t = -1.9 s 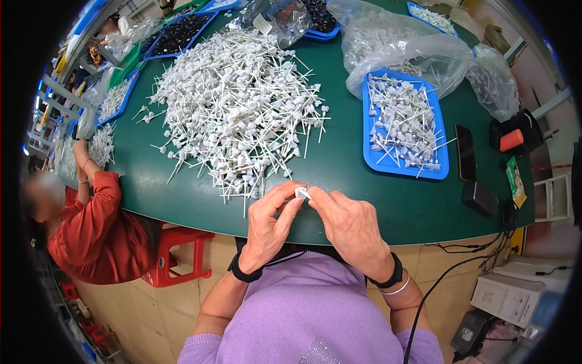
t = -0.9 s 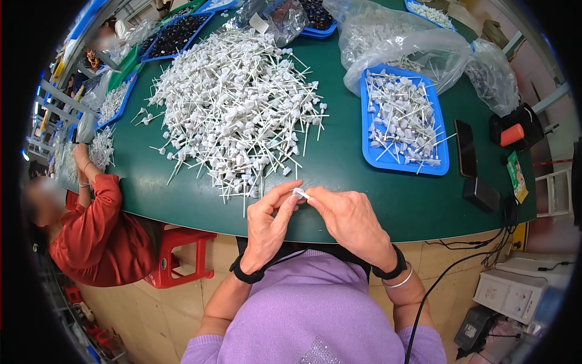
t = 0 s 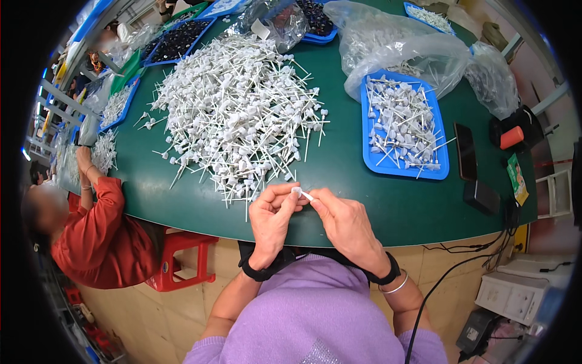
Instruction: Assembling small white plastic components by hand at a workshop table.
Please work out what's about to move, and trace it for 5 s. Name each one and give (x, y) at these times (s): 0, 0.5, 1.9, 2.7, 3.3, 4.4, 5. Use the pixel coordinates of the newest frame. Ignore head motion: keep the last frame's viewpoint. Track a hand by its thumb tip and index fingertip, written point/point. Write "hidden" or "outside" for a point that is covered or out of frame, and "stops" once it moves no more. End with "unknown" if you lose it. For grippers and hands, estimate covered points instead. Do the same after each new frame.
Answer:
white-tipped tweezers: (308, 197) (309, 192) (310, 197) (309, 198) (304, 195) (331, 201) (367, 201)
white plastic piece with stem: (324, 113) (324, 113) (324, 113) (324, 113) (324, 113) (324, 113) (320, 137)
left hand: (294, 193)/(296, 185) (298, 194)/(297, 182) (299, 196)/(299, 187) (295, 193)/(299, 185) (295, 196)/(295, 186) (299, 193)/(304, 186) (333, 100)/(333, 91)
right hand: (313, 201)/(313, 197) (313, 202)/(317, 194) (315, 198)/(306, 206) (314, 205)/(313, 197) (311, 204)/(311, 196) (336, 207)/(342, 206) (370, 208)/(371, 202)

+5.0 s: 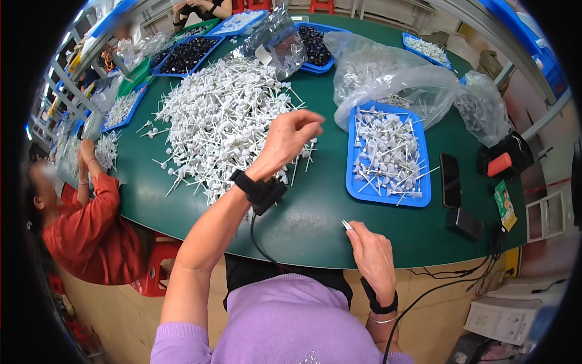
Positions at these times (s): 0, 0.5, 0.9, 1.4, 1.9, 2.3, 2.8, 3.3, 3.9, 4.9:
white-tipped tweezers: (347, 226) (335, 227) (312, 213) (295, 221) (293, 219) (294, 218) (292, 221) (293, 224) (293, 223) (290, 217)
white plastic piece with stem: (306, 164) (300, 187) (294, 207) (287, 216) (286, 215) (286, 214) (285, 217) (284, 219) (283, 217) (282, 214)
left hand: (322, 130)/(323, 121) (313, 146)/(305, 143) (298, 215)/(293, 211) (286, 224)/(290, 213) (286, 224)/(287, 211) (285, 223)/(287, 210) (284, 224)/(287, 210) (282, 225)/(286, 213) (281, 221)/(285, 210) (283, 217)/(282, 208)
right hand: (350, 232)/(351, 227) (338, 232)/(343, 226) (320, 222)/(317, 207) (303, 229)/(300, 215) (302, 230)/(297, 214) (302, 228)/(297, 214) (300, 228)/(297, 217) (297, 225)/(290, 228) (297, 225)/(292, 226) (297, 228)/(297, 216)

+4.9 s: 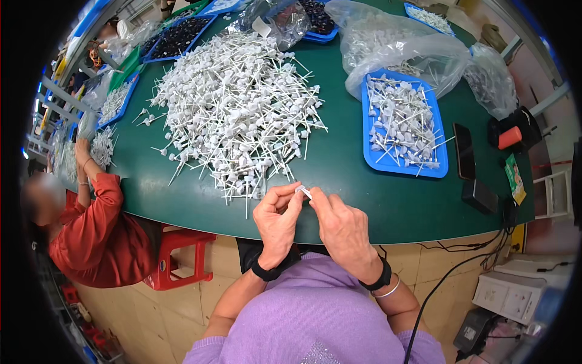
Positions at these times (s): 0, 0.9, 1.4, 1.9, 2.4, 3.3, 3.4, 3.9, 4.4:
white-tipped tweezers: (307, 194) (314, 202) (312, 195) (308, 194) (345, 191) (352, 193) (346, 196) (358, 198) (320, 211)
left hand: (299, 193)/(297, 184) (298, 195)/(299, 184) (299, 193)/(300, 183) (300, 196)/(300, 186) (304, 195)/(308, 187) (267, 198)/(264, 165) (278, 198)/(279, 164) (239, 191)/(243, 173) (264, 221)/(267, 212)
right hand: (316, 204)/(315, 192) (319, 198)/(305, 209) (320, 205)/(319, 197) (320, 208)/(318, 198) (351, 204)/(351, 196) (358, 201)/(355, 191) (352, 203)/(350, 193) (361, 206)/(360, 197) (326, 218)/(325, 207)

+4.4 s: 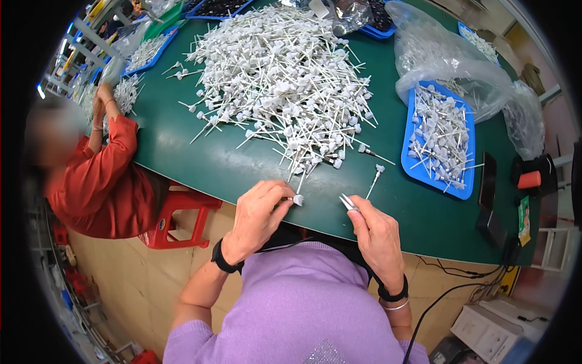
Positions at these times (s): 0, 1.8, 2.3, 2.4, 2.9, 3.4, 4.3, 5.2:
white-tipped tweezers: (348, 203) (334, 202) (334, 201) (334, 201) (336, 202) (333, 200) (336, 195) (338, 192)
white plastic piece with stem: (298, 199) (327, 196) (327, 197) (327, 197) (327, 197) (326, 194) (326, 187) (331, 186)
left hand: (287, 201)/(293, 193) (323, 205)/(326, 193) (323, 206)/(326, 192) (323, 206)/(326, 191) (322, 205)/(325, 189) (320, 200)/(325, 186) (323, 195)/(323, 179) (326, 194)/(325, 179)
right hand: (354, 212)/(355, 200) (341, 210)/(339, 199) (341, 209)/(341, 199) (341, 209)/(340, 199) (342, 209)/(341, 200) (340, 205)/(339, 202) (341, 205)/(342, 197) (343, 206)/(345, 195)

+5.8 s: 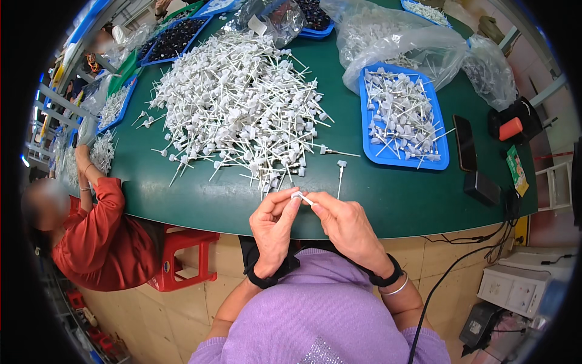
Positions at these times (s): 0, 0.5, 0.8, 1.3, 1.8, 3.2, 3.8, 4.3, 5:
white-tipped tweezers: (307, 200) (307, 202) (309, 205) (307, 198) (305, 195) (363, 180) (375, 185) (318, 204) (314, 202)
white plastic piece with stem: (342, 167) (342, 167) (342, 167) (342, 167) (342, 167) (342, 167) (340, 173) (311, 200) (307, 200)
left hand: (296, 201)/(294, 189) (295, 202)/(295, 191) (295, 203)/(295, 192) (294, 196)/(295, 183) (297, 196)/(296, 185) (372, 125)/(365, 109) (335, 180)/(327, 177) (310, 209)/(311, 195) (305, 208)/(306, 193)
right hand: (315, 206)/(310, 197) (313, 205)/(303, 208) (315, 204)/(303, 212) (314, 208)/(310, 195) (315, 210)/(309, 191) (362, 189)/(369, 184) (376, 194)/(378, 186) (327, 214)/(324, 199) (324, 213)/(317, 195)

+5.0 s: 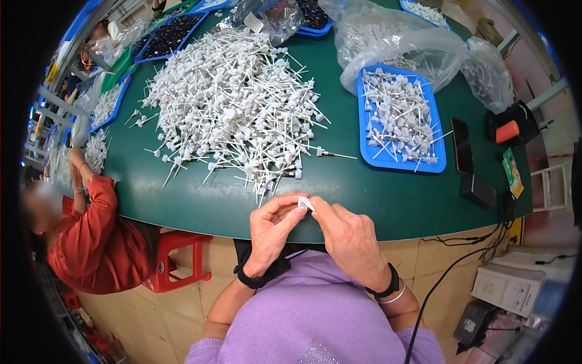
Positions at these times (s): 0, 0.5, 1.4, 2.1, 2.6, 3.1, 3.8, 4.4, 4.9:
white-tipped tweezers: (310, 206) (309, 205) (308, 207) (309, 202) (307, 198) (310, 201) (317, 199) (342, 170) hidden
left hand: (301, 211)/(303, 196) (301, 211)/(302, 196) (299, 209)/(300, 196) (298, 200)/(298, 189) (299, 199)/(297, 189) (299, 200)/(297, 186) (299, 197)/(299, 186) (306, 205)/(309, 198) (375, 115)/(365, 82)
right hand: (321, 217)/(314, 199) (319, 215)/(314, 201) (315, 210)/(311, 208) (315, 212)/(313, 200) (315, 210)/(314, 197) (317, 205)/(312, 198) (323, 202)/(314, 206) (347, 180)/(351, 171) (345, 166)/(345, 162)

